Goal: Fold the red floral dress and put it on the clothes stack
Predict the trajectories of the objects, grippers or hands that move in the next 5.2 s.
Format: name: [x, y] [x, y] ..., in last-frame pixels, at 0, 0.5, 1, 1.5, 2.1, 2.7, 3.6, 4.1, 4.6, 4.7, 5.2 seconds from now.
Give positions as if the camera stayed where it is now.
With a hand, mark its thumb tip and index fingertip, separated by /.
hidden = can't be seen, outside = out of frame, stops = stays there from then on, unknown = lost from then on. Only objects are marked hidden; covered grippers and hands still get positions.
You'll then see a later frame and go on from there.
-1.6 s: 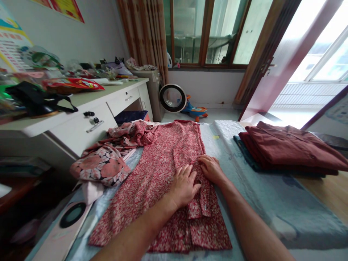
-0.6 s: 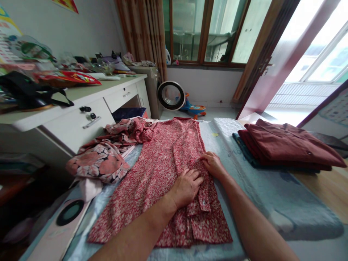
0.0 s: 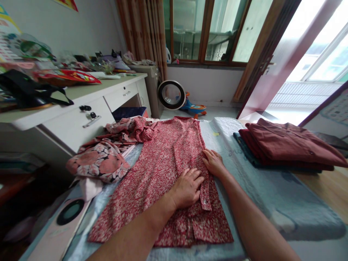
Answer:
left hand: [203, 191]/[206, 179] [201, 192]/[205, 182] [201, 192]/[206, 182] [199, 191]/[205, 183] [211, 202]/[209, 191] [210, 205]/[208, 194] [196, 216]/[200, 201] [193, 215]/[196, 212] [194, 217]/[195, 210] [193, 211]/[194, 209] [194, 199]/[192, 205]
right hand: [203, 158]/[202, 151] [204, 162]/[201, 162] [204, 160]/[202, 154] [205, 161]/[201, 159] [207, 158]/[203, 155] [207, 172]/[208, 163] [210, 177]/[210, 169] [204, 198]/[207, 203] [199, 211]/[206, 201] [201, 210]/[205, 201] [207, 196]/[204, 199]

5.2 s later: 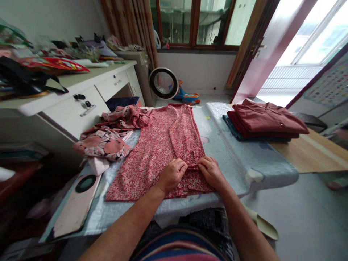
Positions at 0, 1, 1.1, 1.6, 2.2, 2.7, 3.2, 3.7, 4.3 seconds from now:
left hand: [187, 166]/[186, 171] [187, 176]/[197, 172] [187, 175]/[195, 172] [188, 168]/[191, 168] [185, 166]/[189, 165] [188, 168]/[189, 169] [189, 168]/[188, 170] [186, 169]/[191, 170] [190, 169]/[191, 168]

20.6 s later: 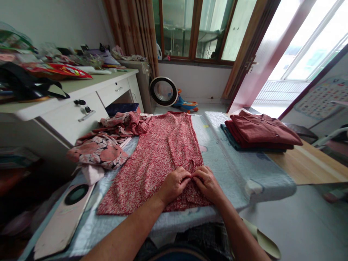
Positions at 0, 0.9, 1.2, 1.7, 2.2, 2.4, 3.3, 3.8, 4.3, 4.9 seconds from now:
left hand: [190, 179]/[193, 180] [189, 179]/[191, 181] [189, 179]/[190, 184] [188, 180]/[188, 183] [186, 181]/[186, 182] [186, 181]/[186, 182] [179, 193]/[186, 181] [158, 187]/[163, 181] [142, 182]/[148, 176] [134, 169]/[139, 165]
right hand: [194, 177]/[192, 179] [203, 179]/[195, 177] [202, 177]/[197, 178] [198, 179]/[195, 181] [196, 180]/[194, 177] [194, 180]/[192, 179] [194, 183]/[192, 178] [195, 171]/[191, 171] [176, 145]/[172, 144] [174, 144]/[171, 143]

